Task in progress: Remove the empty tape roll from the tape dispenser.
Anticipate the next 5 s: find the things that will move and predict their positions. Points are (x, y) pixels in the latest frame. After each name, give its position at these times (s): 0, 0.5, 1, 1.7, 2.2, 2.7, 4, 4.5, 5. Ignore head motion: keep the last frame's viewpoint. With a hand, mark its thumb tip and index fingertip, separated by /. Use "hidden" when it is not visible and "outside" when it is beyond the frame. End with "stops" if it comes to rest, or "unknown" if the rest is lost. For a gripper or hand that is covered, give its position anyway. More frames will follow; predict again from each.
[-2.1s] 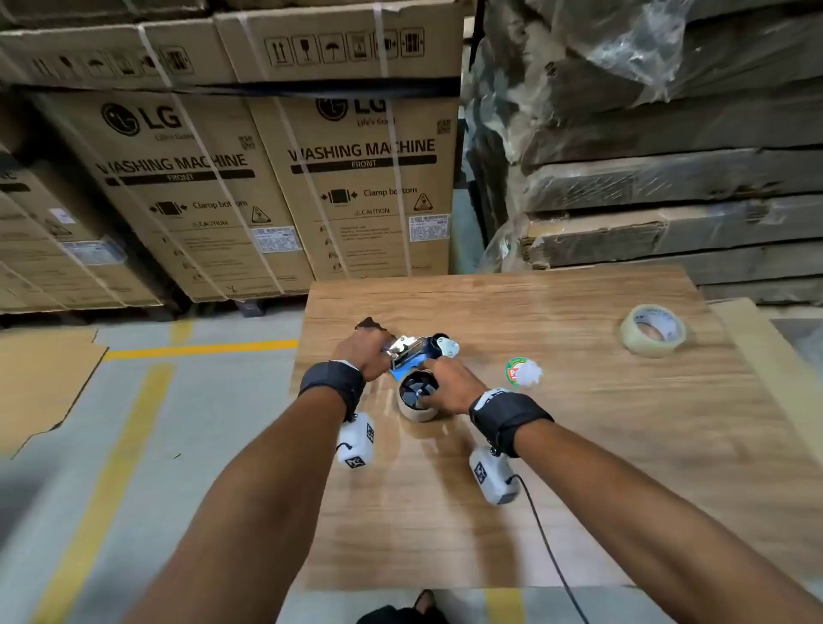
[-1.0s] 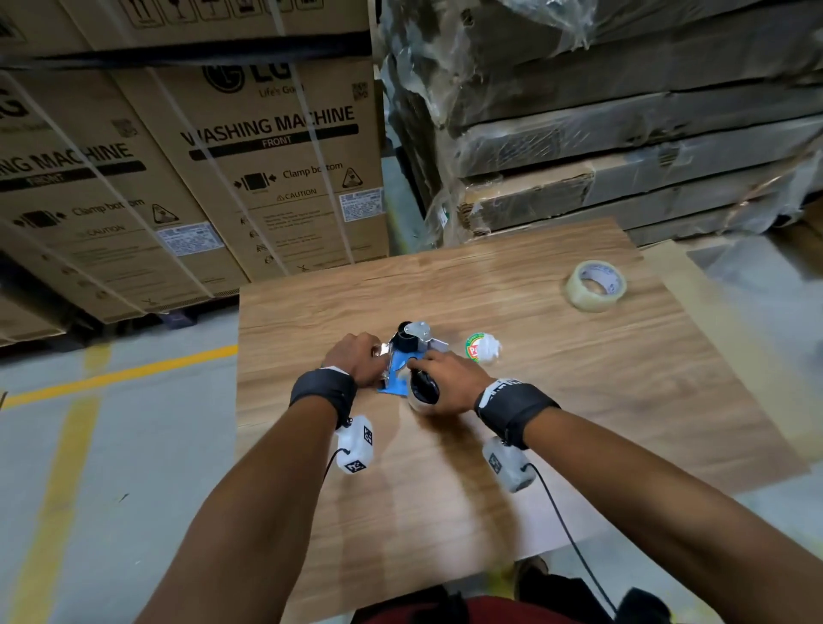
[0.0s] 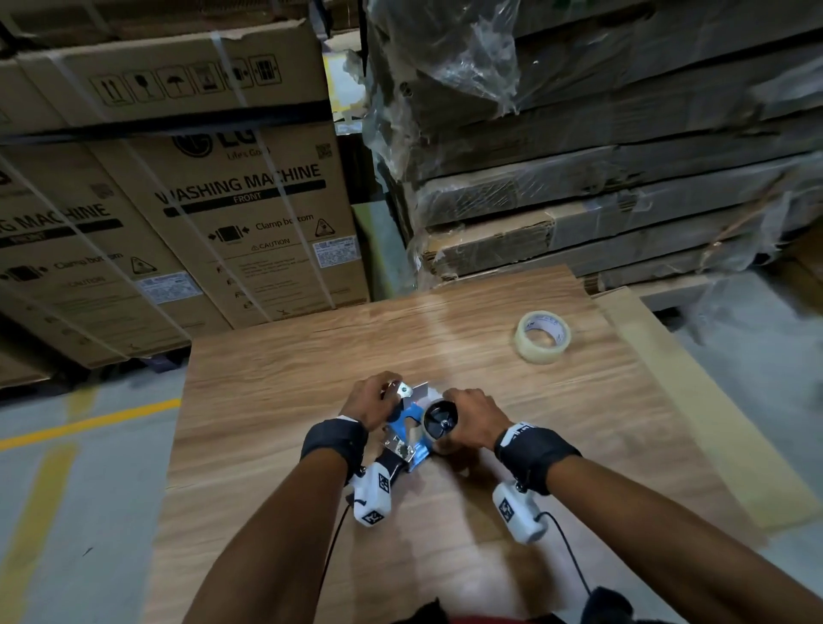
blue and black tape dispenser: (409, 437) (414, 434) (424, 469) (430, 482) stops
empty cardboard tape roll: (441, 423) (428, 395) (439, 426) (442, 436) stops
left hand: (397, 393)/(398, 381) (387, 409)/(379, 395) (386, 455)/(387, 437) (432, 418)/(429, 404) (431, 424)/(430, 414) (432, 418)/(432, 411) (428, 429)/(432, 422) (428, 425)/(433, 416) (431, 431)/(426, 426)
right hand: (433, 450)/(446, 410) (430, 412)/(430, 376) (452, 454)/(438, 398) (456, 421)/(442, 415) (459, 426)/(444, 413) (460, 428)/(442, 417) (463, 438)/(445, 430) (461, 437)/(448, 424) (457, 434)/(449, 421)

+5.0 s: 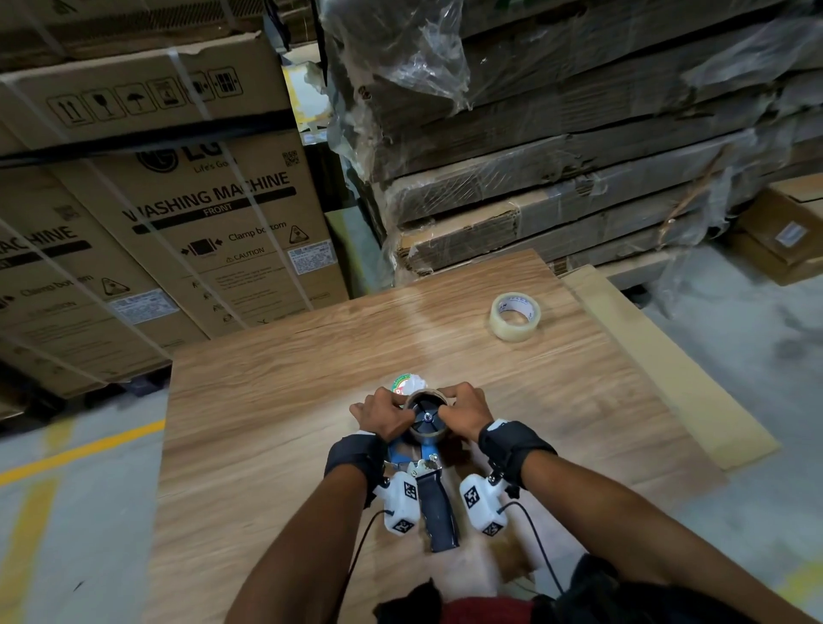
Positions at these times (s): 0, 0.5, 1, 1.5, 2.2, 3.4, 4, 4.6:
empty cardboard tape roll: (426, 416) (426, 412) (424, 409) (431, 411) (438, 414) (440, 413) stops
left hand: (416, 411)/(411, 410) (410, 408)/(414, 404) (434, 433)/(412, 391) (435, 441)/(411, 392) (427, 445)/(419, 397) (430, 443)/(419, 401) stops
right hand: (440, 413)/(433, 402) (427, 444)/(422, 390) (418, 435)/(419, 393) (430, 442)/(428, 398) (436, 446)/(439, 394) (437, 446)/(440, 395) (442, 437)/(444, 397) (445, 441)/(445, 387)

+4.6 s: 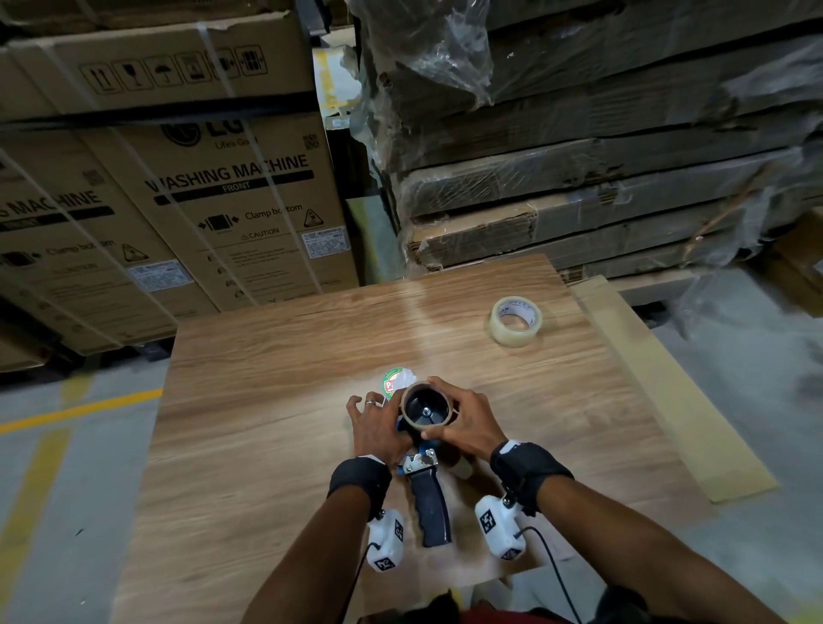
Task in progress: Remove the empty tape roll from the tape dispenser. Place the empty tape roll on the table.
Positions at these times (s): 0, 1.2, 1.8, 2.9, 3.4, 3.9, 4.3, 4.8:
blue and black tape dispenser: (419, 458) (416, 454) (415, 454) (418, 444) (414, 440) (424, 406) (443, 398) (450, 389)
empty cardboard tape roll: (426, 407) (567, 384) (592, 389) (588, 394) stops
left hand: (414, 436)/(408, 400) (434, 431)/(418, 396) (438, 432)/(418, 397) (345, 468)/(353, 463) (338, 491)/(340, 484) (361, 427)/(374, 428) (390, 413)/(397, 421) (399, 404)/(404, 408)
right hand: (424, 439)/(431, 385) (555, 401)/(583, 364) (583, 408)/(616, 374) (391, 502)/(405, 506) (384, 500)/(383, 499) (383, 480)/(389, 486) (406, 471)/(411, 476) (406, 457)/(412, 456)

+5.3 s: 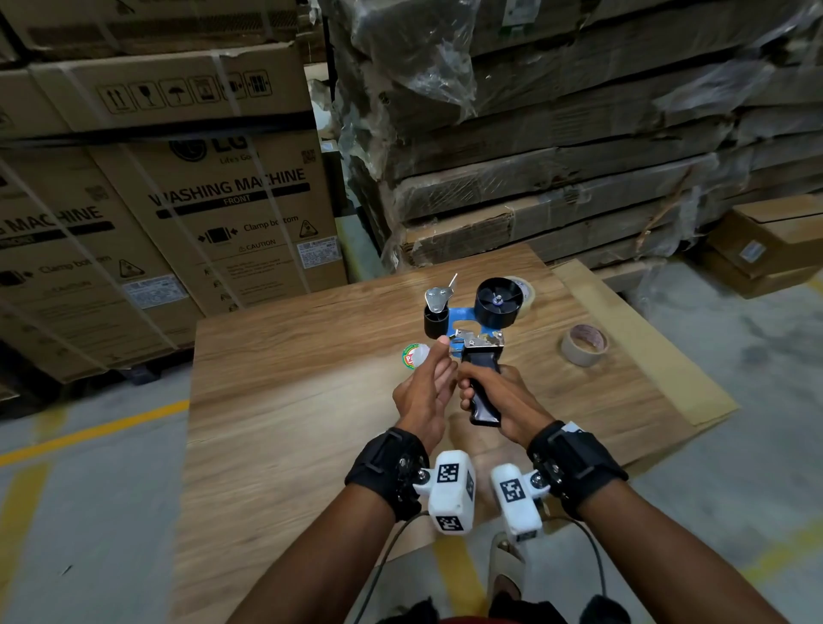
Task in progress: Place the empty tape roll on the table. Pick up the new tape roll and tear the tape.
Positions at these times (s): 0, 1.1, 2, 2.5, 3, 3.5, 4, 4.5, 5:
blue and black tape dispenser: (476, 338) (458, 386) (458, 406) (465, 409) stops
full clear tape roll: (521, 293) (521, 293) (521, 293) (521, 293) (514, 293) (510, 296) (500, 305) (485, 311) (479, 329)
left hand: (453, 344)/(452, 360) (384, 381)/(400, 396) (392, 391)/(409, 405) (428, 351)/(440, 358) (470, 302)/(480, 311) (473, 309)/(484, 315) (494, 284)/(486, 273) (475, 283)/(487, 295) (492, 327)/(479, 298)
right hand: (455, 374)/(460, 377) (445, 419)/(450, 427) (446, 444)/(450, 451) (490, 378)/(500, 397) (512, 303)/(518, 299) (511, 306)/(504, 308) (508, 299)/(503, 301) (492, 294)/(483, 293) (487, 296)/(474, 290)

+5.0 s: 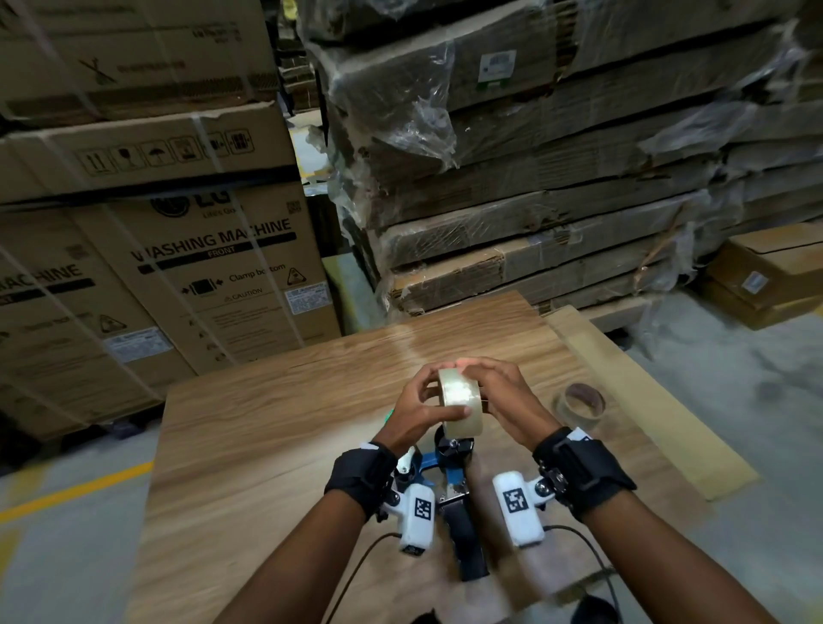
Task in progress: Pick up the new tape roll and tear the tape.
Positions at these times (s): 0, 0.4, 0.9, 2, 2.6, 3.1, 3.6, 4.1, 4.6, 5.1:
full clear tape roll: (460, 403) (456, 406) (462, 401) (461, 395) (462, 396) (472, 395) (470, 395) (479, 400) (473, 399) (478, 404)
left hand: (470, 409)/(458, 371) (462, 401)/(453, 383) (461, 394)/(456, 377) (446, 367)/(456, 375) (450, 378)/(451, 379) (466, 388)/(460, 369) (453, 370)/(464, 377) (475, 391)/(469, 369) (462, 367)/(468, 382) (477, 382)/(475, 385)
right hand: (465, 370)/(451, 365) (457, 374)/(448, 366) (464, 370)/(455, 362) (460, 382)/(454, 356) (459, 377)/(454, 353) (471, 365)/(466, 355) (468, 385)/(460, 351) (479, 365)/(471, 361) stops

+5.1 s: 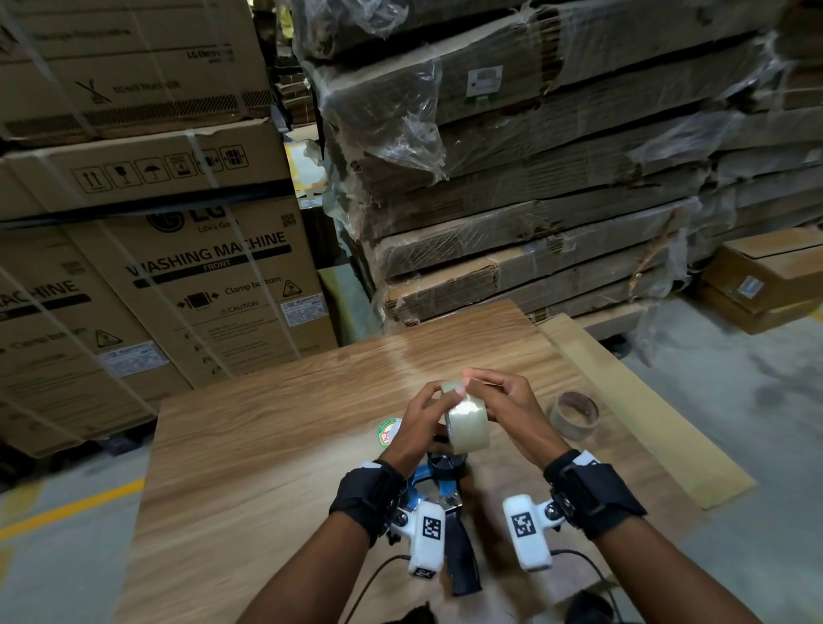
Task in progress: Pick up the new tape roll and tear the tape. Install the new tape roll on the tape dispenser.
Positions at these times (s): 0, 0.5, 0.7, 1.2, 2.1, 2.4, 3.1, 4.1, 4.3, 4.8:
full clear tape roll: (465, 416) (466, 414) (466, 412) (461, 415) (475, 415) (473, 414) (467, 414) (475, 439) (474, 441) (466, 439)
left hand: (465, 393)/(463, 396) (460, 394)/(463, 383) (457, 386)/(465, 386) (449, 374)/(464, 393) (492, 438)/(470, 379) (490, 436)/(465, 378) (484, 432)/(460, 386) (460, 431)/(462, 431) (451, 427)/(451, 429) (431, 439)/(435, 439)
right hand: (467, 383)/(462, 371) (470, 383)/(465, 373) (470, 376)/(464, 370) (462, 419)/(465, 371) (486, 367)/(477, 377) (478, 393)/(478, 372) (476, 415)/(476, 370) (472, 449)/(460, 394) (472, 451)/(461, 403) (463, 458)/(445, 407)

